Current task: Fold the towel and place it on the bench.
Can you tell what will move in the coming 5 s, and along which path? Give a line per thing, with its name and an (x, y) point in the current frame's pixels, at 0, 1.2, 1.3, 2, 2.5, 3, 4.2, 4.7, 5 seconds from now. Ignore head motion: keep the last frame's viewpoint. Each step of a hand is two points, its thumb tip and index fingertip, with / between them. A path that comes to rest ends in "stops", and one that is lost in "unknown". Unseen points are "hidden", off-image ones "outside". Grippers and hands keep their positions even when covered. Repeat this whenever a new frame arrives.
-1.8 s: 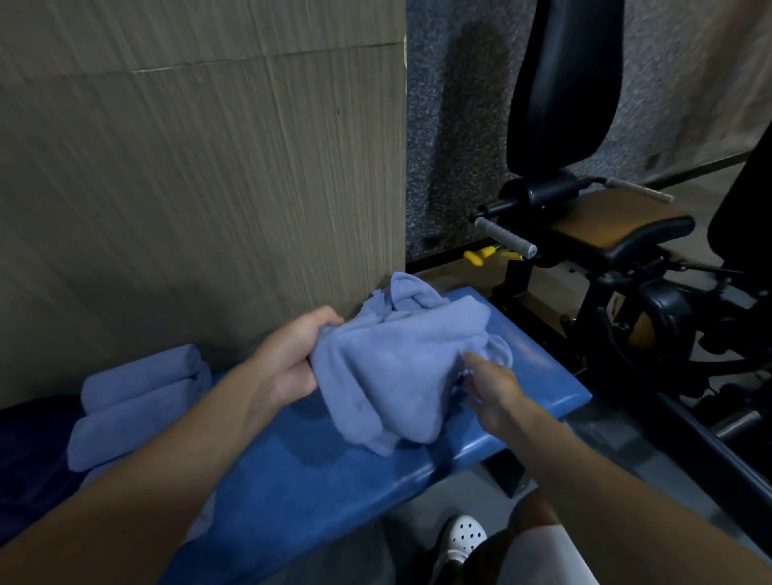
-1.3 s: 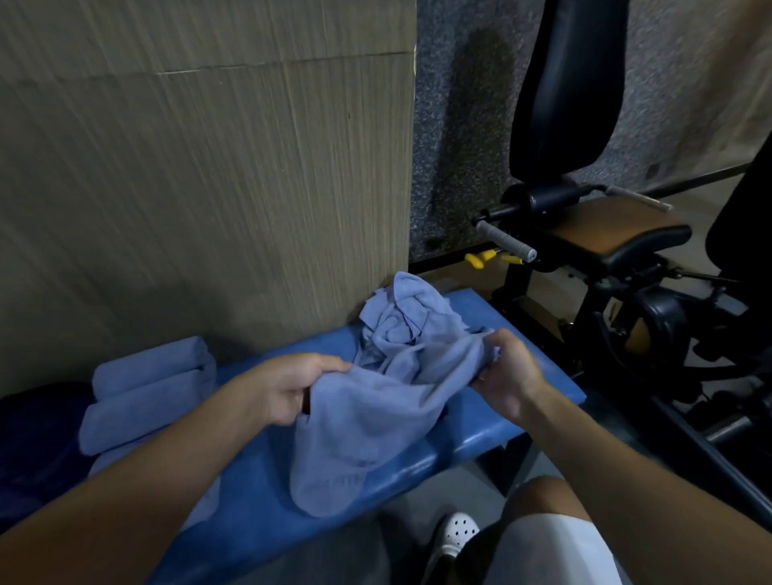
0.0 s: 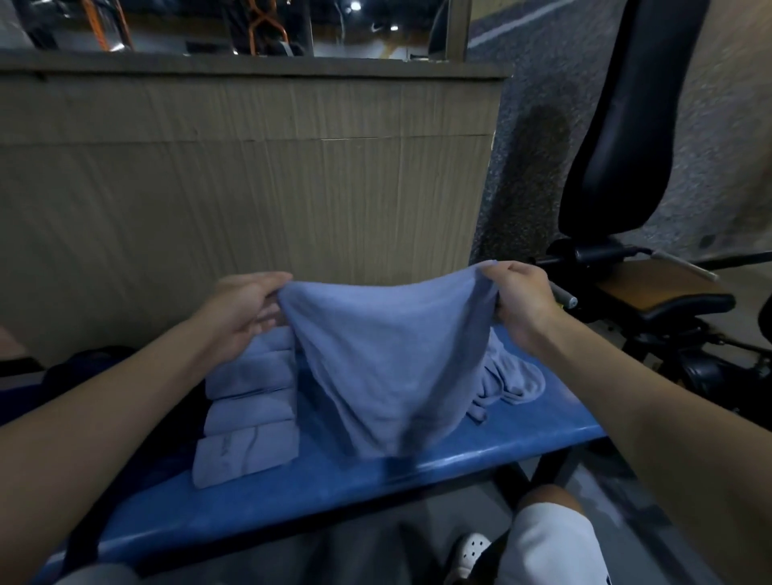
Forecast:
blue towel with Yoga Fitness print: (392, 356) (373, 340) (372, 335) (383, 363) (399, 388) (384, 418) (387, 412) stops
left hand: (292, 283)/(298, 280) (265, 275)/(258, 256) (263, 270)/(253, 256) (272, 278)/(263, 275) (278, 329)/(272, 311) (293, 353)/(297, 336) (329, 441)/(328, 445) (334, 462)/(324, 473) (325, 438)/(329, 454)
right hand: (481, 266)/(482, 276) (477, 268)/(477, 276) (480, 262)/(481, 271) (486, 275)/(489, 286) (509, 305)/(521, 317) (465, 334)/(466, 338) (464, 441)/(477, 451) (457, 448)/(475, 460) (456, 456)/(470, 464)

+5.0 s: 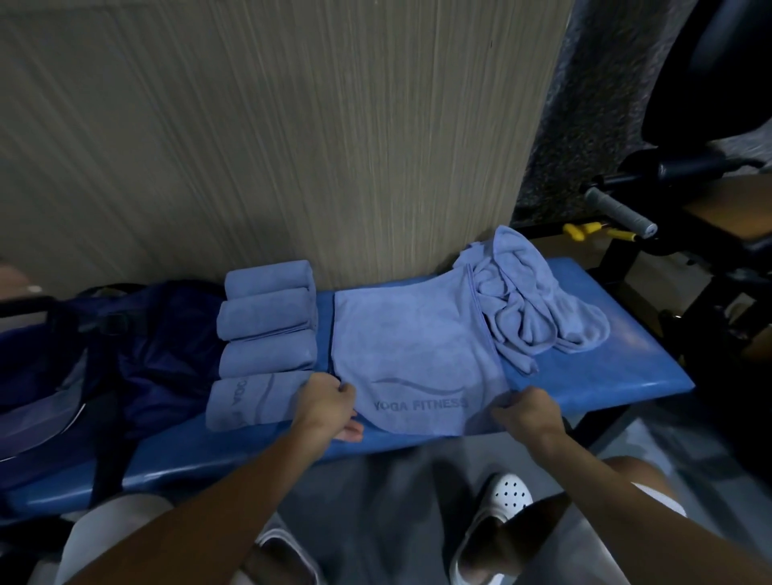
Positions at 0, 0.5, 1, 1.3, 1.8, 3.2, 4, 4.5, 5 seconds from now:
blue towel with Yoga Fitness print: (414, 358) (411, 338) (415, 345) (414, 345) (415, 338) (406, 326) (415, 313) (420, 276) (413, 280)
left hand: (346, 386)/(351, 403) (345, 352)/(347, 352) (348, 377)/(343, 392) (347, 376)/(343, 393) (330, 344)/(331, 355) (291, 296)/(287, 304) (297, 250)/(279, 242) (306, 219)/(292, 213) (301, 268)/(300, 262)
right hand: (495, 410)/(512, 419) (499, 387)/(510, 381) (499, 380)/(501, 393) (481, 387)/(505, 398) (489, 355)/(505, 365) (526, 269)/(529, 293) (563, 221)/(566, 226) (556, 195)/(562, 197) (542, 246)/(546, 244)

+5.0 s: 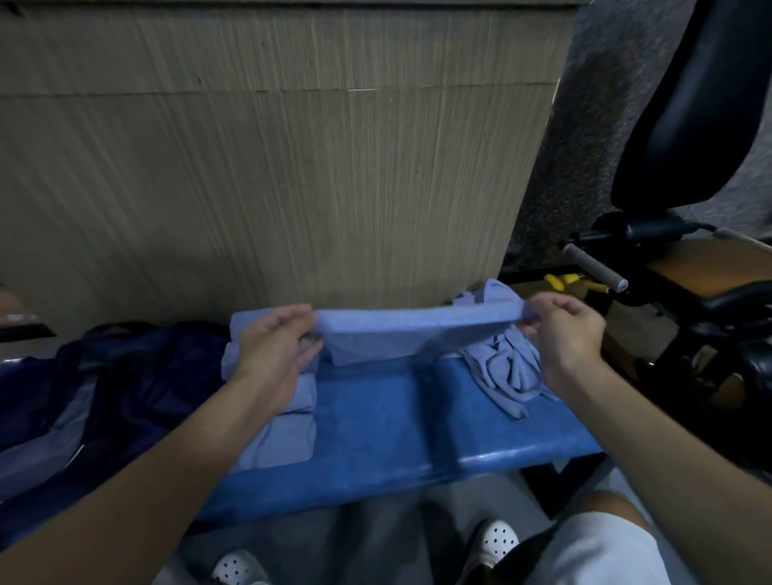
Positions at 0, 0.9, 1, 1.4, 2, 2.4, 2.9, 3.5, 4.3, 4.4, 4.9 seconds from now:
blue towel with Yoga Fitness print: (416, 332) (410, 439) (412, 435) (412, 422) (407, 412) (423, 411) (404, 413) (404, 412) (408, 409) (407, 408) (393, 409)
left hand: (314, 318)/(315, 312) (316, 485)/(323, 465) (317, 472)/(323, 455) (320, 398)/(306, 420) (316, 394)/(316, 389) (410, 397)/(413, 380) (454, 424)/(457, 388) (467, 421)/(476, 387) (449, 394)/(450, 394) (444, 393)/(444, 392) (424, 400)/(423, 363)
right hand: (529, 306)/(533, 305) (520, 468)/(517, 465) (524, 441)/(524, 457) (496, 391)/(508, 408) (484, 374)/(485, 381) (489, 379)/(497, 381) (476, 412)/(500, 418) (480, 421)/(497, 434) (445, 428)/(467, 395) (448, 433)/(454, 408) (453, 461)/(432, 423)

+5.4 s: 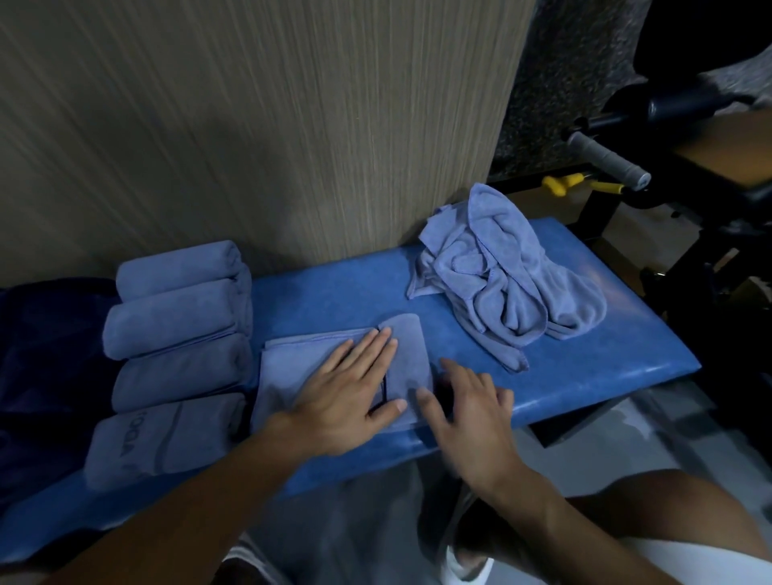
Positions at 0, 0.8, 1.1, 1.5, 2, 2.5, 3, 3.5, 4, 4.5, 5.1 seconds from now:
blue towel with Yoga Fitness print: (350, 376) (370, 371) (372, 370) (384, 372) (373, 380) (371, 383) (376, 381) (378, 381) (378, 377) (384, 364) (345, 375)
left hand: (401, 397)/(387, 341) (420, 396)/(395, 327) (422, 404)/(396, 329) (406, 376)/(401, 308) (376, 332)/(396, 318) (354, 354)/(395, 318) (375, 369)/(380, 319) (373, 383)/(366, 324) (374, 413)/(358, 337) (368, 395)/(355, 330) (331, 351)/(320, 343)
right hand: (420, 387)/(435, 355) (422, 374)/(446, 370) (422, 378)/(441, 368) (425, 380)/(431, 349) (419, 385)/(433, 338) (426, 390)/(413, 355) (430, 405)/(399, 360) (400, 387)/(421, 360) (395, 377)/(419, 352) (395, 387)/(414, 344) (372, 436)/(349, 382)

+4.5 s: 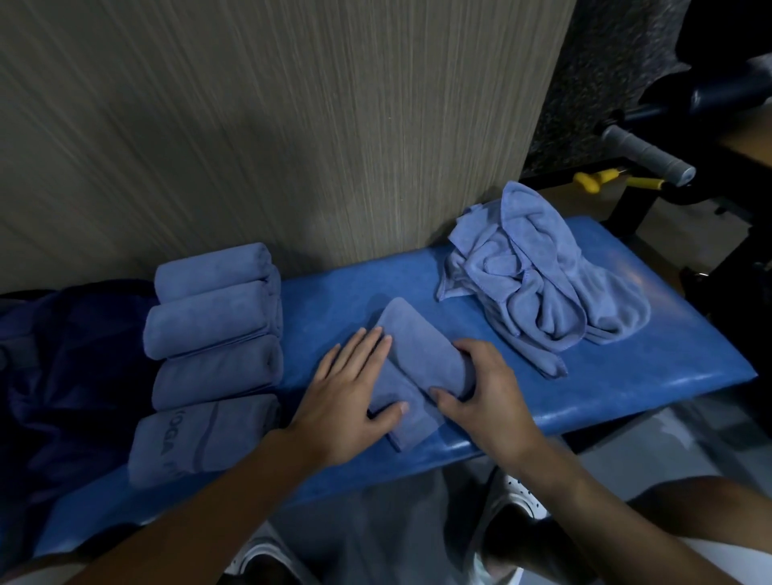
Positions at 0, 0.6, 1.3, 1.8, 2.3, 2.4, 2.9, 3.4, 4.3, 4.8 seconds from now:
blue towel with Yoga Fitness print: (416, 368) (376, 380) (404, 385) (404, 381) (340, 345) (273, 343) (154, 368) (157, 372) (172, 376) (175, 373)
left hand: (400, 398)/(386, 333) (362, 354)/(351, 346) (378, 395)/(375, 347) (396, 382)/(368, 330) (335, 330)/(318, 324) (273, 321)/(267, 320) (156, 358)/(133, 363) (163, 364)/(136, 339) (191, 382)/(203, 335) (183, 375)/(204, 328)
right hand: (428, 391)/(447, 347) (405, 441)/(382, 385) (421, 386)/(441, 333) (423, 379)/(451, 348) (395, 322)/(396, 317) (336, 322)/(341, 308) (224, 337)/(249, 339) (239, 332)/(267, 328) (238, 370)/(242, 340) (236, 356)/(249, 327)

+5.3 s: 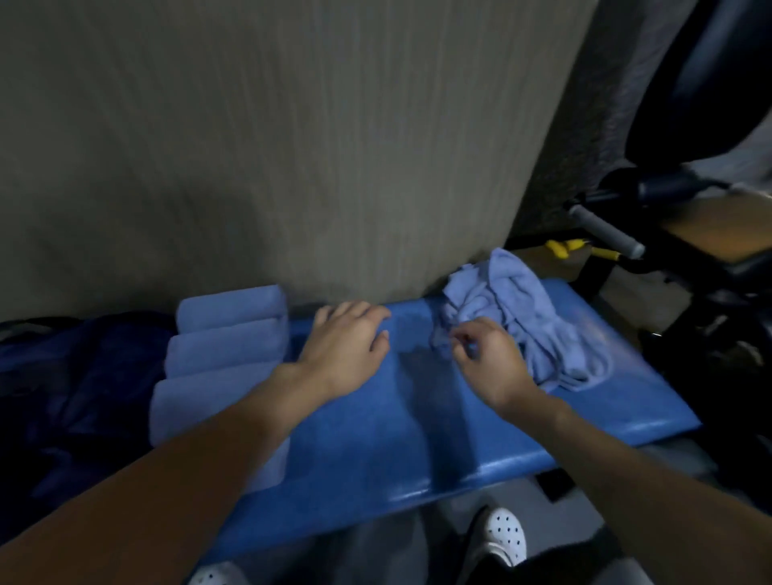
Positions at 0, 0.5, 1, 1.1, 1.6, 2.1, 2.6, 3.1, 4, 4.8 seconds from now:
blue towel: (528, 323) (515, 331) (521, 321) (525, 321) (452, 381) (429, 408) (417, 380) (403, 344) (386, 354) (391, 290)
left hand: (386, 328)/(387, 315) (510, 335)/(505, 334) (528, 277)/(542, 276) (525, 249)/(538, 255) (452, 246)/(469, 274) (372, 347)/(371, 366) (295, 295)/(295, 287) (239, 242)/(278, 236) (219, 216)/(228, 204) (170, 157)/(164, 133)
right hand: (456, 344)/(452, 350) (563, 346)/(562, 356) (570, 299)/(568, 309) (590, 319)/(589, 324) (525, 396)/(523, 409) (558, 342)/(539, 344) (588, 293)/(578, 271) (570, 286)/(540, 262) (551, 348)/(564, 331) (594, 203)/(597, 175)

